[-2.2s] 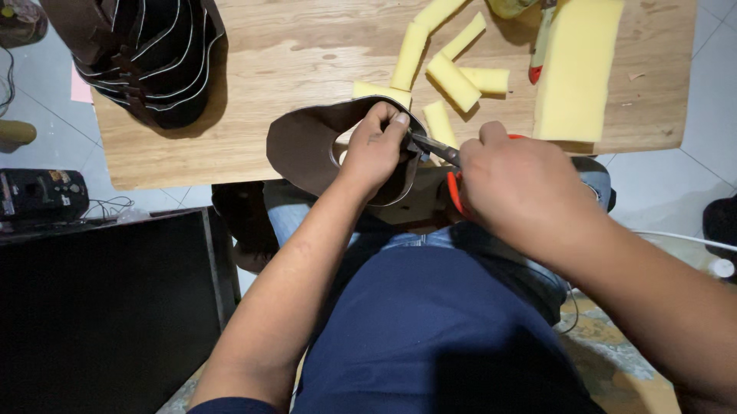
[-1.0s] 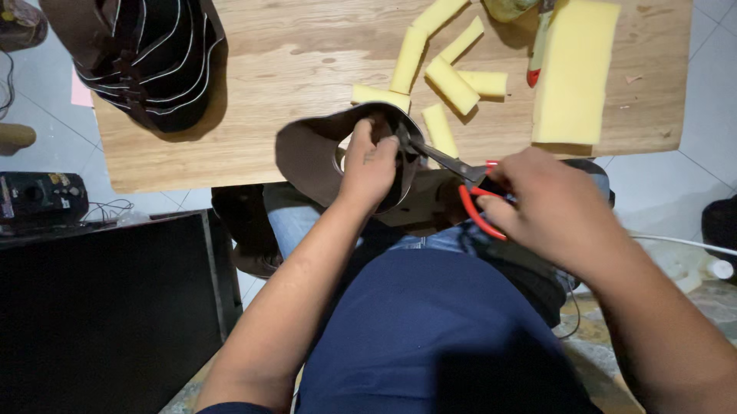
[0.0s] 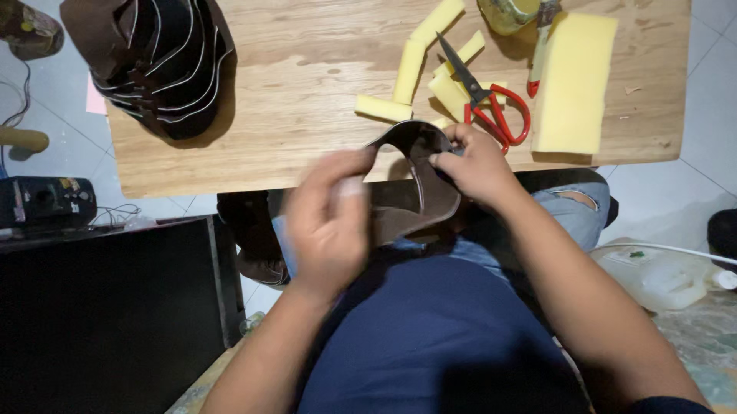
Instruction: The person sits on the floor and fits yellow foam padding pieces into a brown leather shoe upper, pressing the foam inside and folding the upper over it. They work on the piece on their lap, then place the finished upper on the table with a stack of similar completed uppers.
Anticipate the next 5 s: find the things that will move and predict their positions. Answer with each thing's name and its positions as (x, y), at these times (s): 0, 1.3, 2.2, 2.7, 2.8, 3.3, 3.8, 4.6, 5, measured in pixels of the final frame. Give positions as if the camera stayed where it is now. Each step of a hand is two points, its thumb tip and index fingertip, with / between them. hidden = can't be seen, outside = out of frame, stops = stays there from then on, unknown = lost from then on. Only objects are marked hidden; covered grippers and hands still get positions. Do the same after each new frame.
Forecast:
brown and black leather shoe upper: (405, 184) (367, 225) (350, 198) (430, 115) (421, 102) (466, 136) (457, 115) (416, 125) (388, 165)
left hand: (352, 191)/(354, 171) (396, 172)/(398, 161) (411, 201)/(417, 189) (392, 165)/(399, 154) (410, 205)/(410, 172) (396, 175)/(399, 160) (394, 171)/(396, 166) (361, 165)/(390, 162) (388, 172)/(393, 156)
right hand: (431, 157)/(436, 145) (410, 193)/(419, 189) (421, 182)/(423, 184) (447, 151)/(442, 140) (445, 148)/(444, 138) (432, 180)/(421, 164) (428, 155)/(426, 152) (446, 187)/(437, 168) (419, 218)/(416, 183)

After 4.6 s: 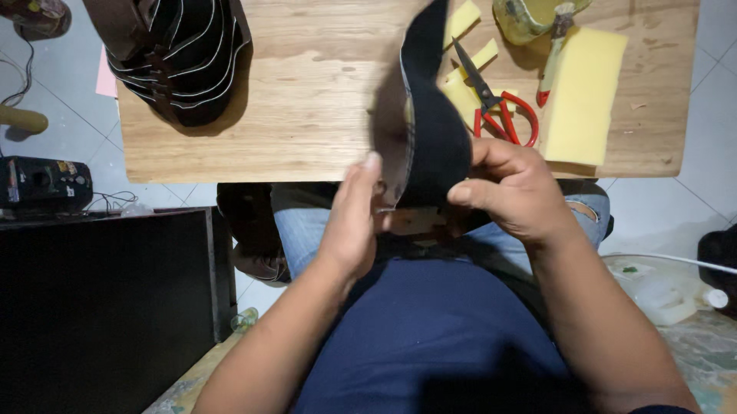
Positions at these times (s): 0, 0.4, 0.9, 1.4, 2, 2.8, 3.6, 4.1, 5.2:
brown and black leather shoe upper: (426, 127) (398, 163) (414, 185) (426, 162) (424, 168) (378, 257) (379, 251) (395, 250) (411, 266)
left hand: (369, 163)/(397, 161) (398, 169)/(404, 155) (397, 173)/(409, 164) (400, 168)/(426, 166) (397, 162)/(402, 156) (392, 166)/(401, 145) (389, 166)/(398, 174) (387, 178)/(391, 172) (406, 180)/(404, 176)
right hand: (453, 189)/(445, 169) (424, 218)/(423, 183) (429, 260)/(411, 228) (434, 210)/(429, 182) (429, 224)/(432, 195) (463, 180)/(451, 174) (417, 200)/(431, 183) (414, 198)/(435, 183) (417, 196)/(442, 171)

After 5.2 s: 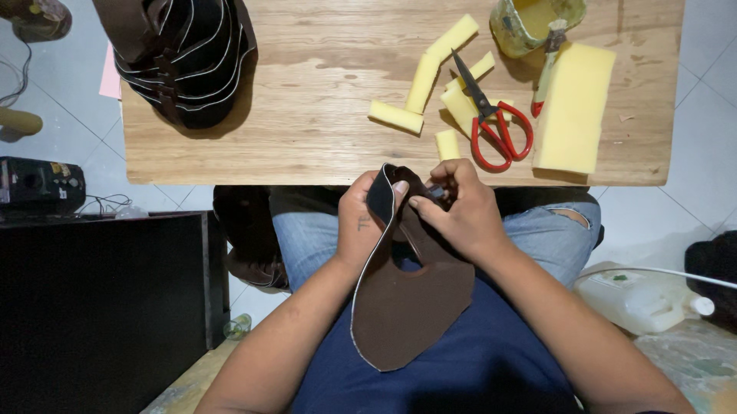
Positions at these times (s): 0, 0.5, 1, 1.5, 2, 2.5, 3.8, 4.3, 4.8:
brown and black leather shoe upper: (409, 270) (401, 273) (392, 265) (362, 222) (466, 91) (467, 127) (448, 162) (464, 137) (459, 114)
left hand: (405, 185)/(402, 181) (406, 185)/(404, 183) (399, 182)/(406, 179) (401, 191)/(405, 173) (421, 171)/(409, 141) (413, 159)/(409, 142) (404, 164)/(386, 145) (404, 175)/(387, 145) (403, 166)/(390, 147)
right hand: (415, 201)/(439, 177) (417, 201)/(432, 184) (421, 195)/(427, 191) (426, 192)/(421, 191) (450, 147)/(445, 138) (435, 160)/(429, 149) (443, 160)/(428, 156) (429, 163)/(429, 162) (424, 156)/(446, 139)

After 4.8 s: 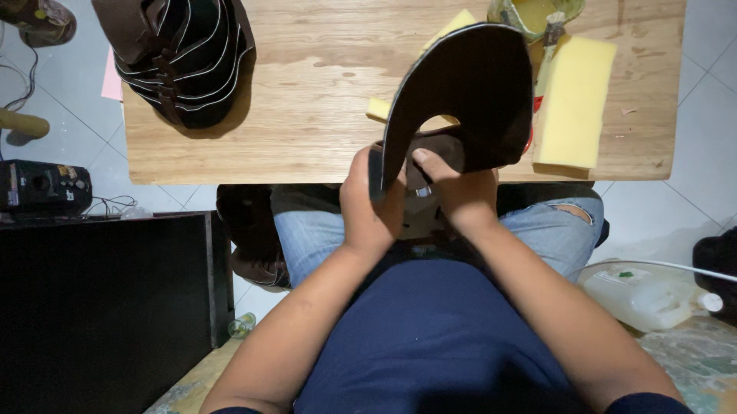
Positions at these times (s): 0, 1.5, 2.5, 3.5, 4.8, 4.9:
red-handled scissors: (536, 115) (536, 115) (536, 115) (487, 107) (450, 209) (459, 221)
brown and black leather shoe upper: (455, 109) outside (287, 0) stops
brown and black leather shoe upper: hidden outside outside (395, 62) (404, 95) (435, 123)
left hand: (402, 163)/(389, 144) (336, 38)/(329, 20) outside (320, 74)/(294, 77) (360, 128)/(341, 87) (381, 135)/(355, 100)
right hand: (423, 153)/(445, 135) (407, 127)/(415, 122) (404, 136)/(412, 124) (479, 135)/(486, 117) (444, 228)/(444, 210) (445, 228)/(439, 210)

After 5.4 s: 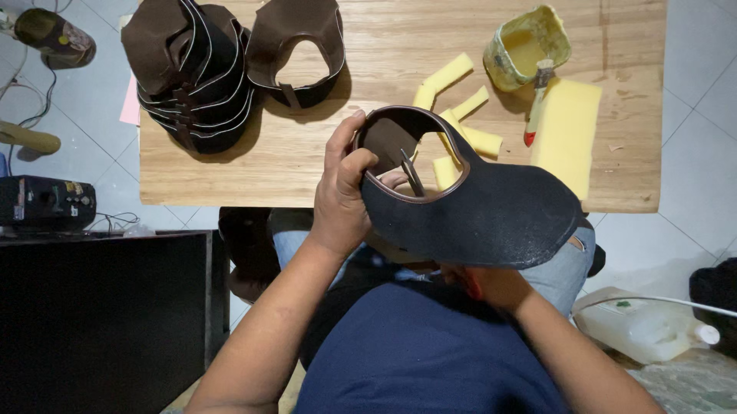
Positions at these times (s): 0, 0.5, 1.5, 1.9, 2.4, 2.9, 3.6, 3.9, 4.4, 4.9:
red-handled scissors: (432, 224) (428, 226) (500, 140) stops
brown and black leather shoe upper: (455, 195) (452, 195) (295, 127) (329, 166) (341, 261) (326, 245) (345, 220) (355, 219) (359, 217) (354, 207)
yellow foam strip: (446, 173) (446, 173) (446, 173) (446, 173) (446, 173) (443, 177) (402, 194) (396, 194) (397, 192) (400, 202)
left hand: (402, 175)/(371, 155) (403, 177)/(370, 155) (352, 188)/(323, 162) (392, 229)/(362, 189) (407, 242)/(404, 217) (366, 213)/(361, 193) (380, 199)/(383, 177) (395, 209)/(395, 190) (391, 195)/(391, 185) (389, 187)/(392, 186)
right hand: (447, 266)/(439, 258) (449, 260)/(444, 264) (494, 165)/(518, 154) (445, 188)/(459, 162) (411, 216)/(413, 206) (425, 200)/(450, 178) (411, 203)/(416, 197) (396, 196)/(407, 192) (401, 184)/(410, 181) (403, 184)/(416, 164)

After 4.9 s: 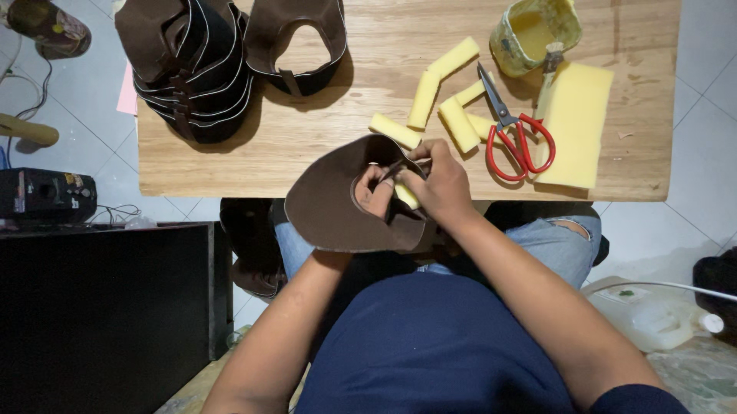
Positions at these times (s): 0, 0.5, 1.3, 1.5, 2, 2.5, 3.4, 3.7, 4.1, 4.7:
brown and black leather shoe upper: (357, 198) (358, 195) (350, 174) (351, 176) (349, 179) (349, 178) (356, 176) (356, 188) (363, 201) (373, 223)
yellow foam strip: (404, 192) (402, 179) (398, 174) (399, 177) (397, 176) (396, 176) (401, 173) (405, 187) (404, 189) (397, 169)
left hand: (392, 177)/(395, 176) (393, 173)/(393, 174) (382, 166)/(383, 170) (387, 164)/(386, 167) (383, 167)/(384, 171) (381, 167)/(385, 167) (390, 165)/(393, 165) (389, 171)/(394, 168) (391, 176)/(396, 159) (399, 196)/(396, 171)
right hand: (406, 174)/(420, 153) (405, 177)/(420, 164) (404, 175)/(412, 166) (399, 174)/(411, 165) (401, 170)/(414, 154) (400, 173)/(404, 160) (407, 170)/(417, 143) (408, 169)/(412, 151) (405, 168)/(409, 154) (410, 172)/(426, 159)

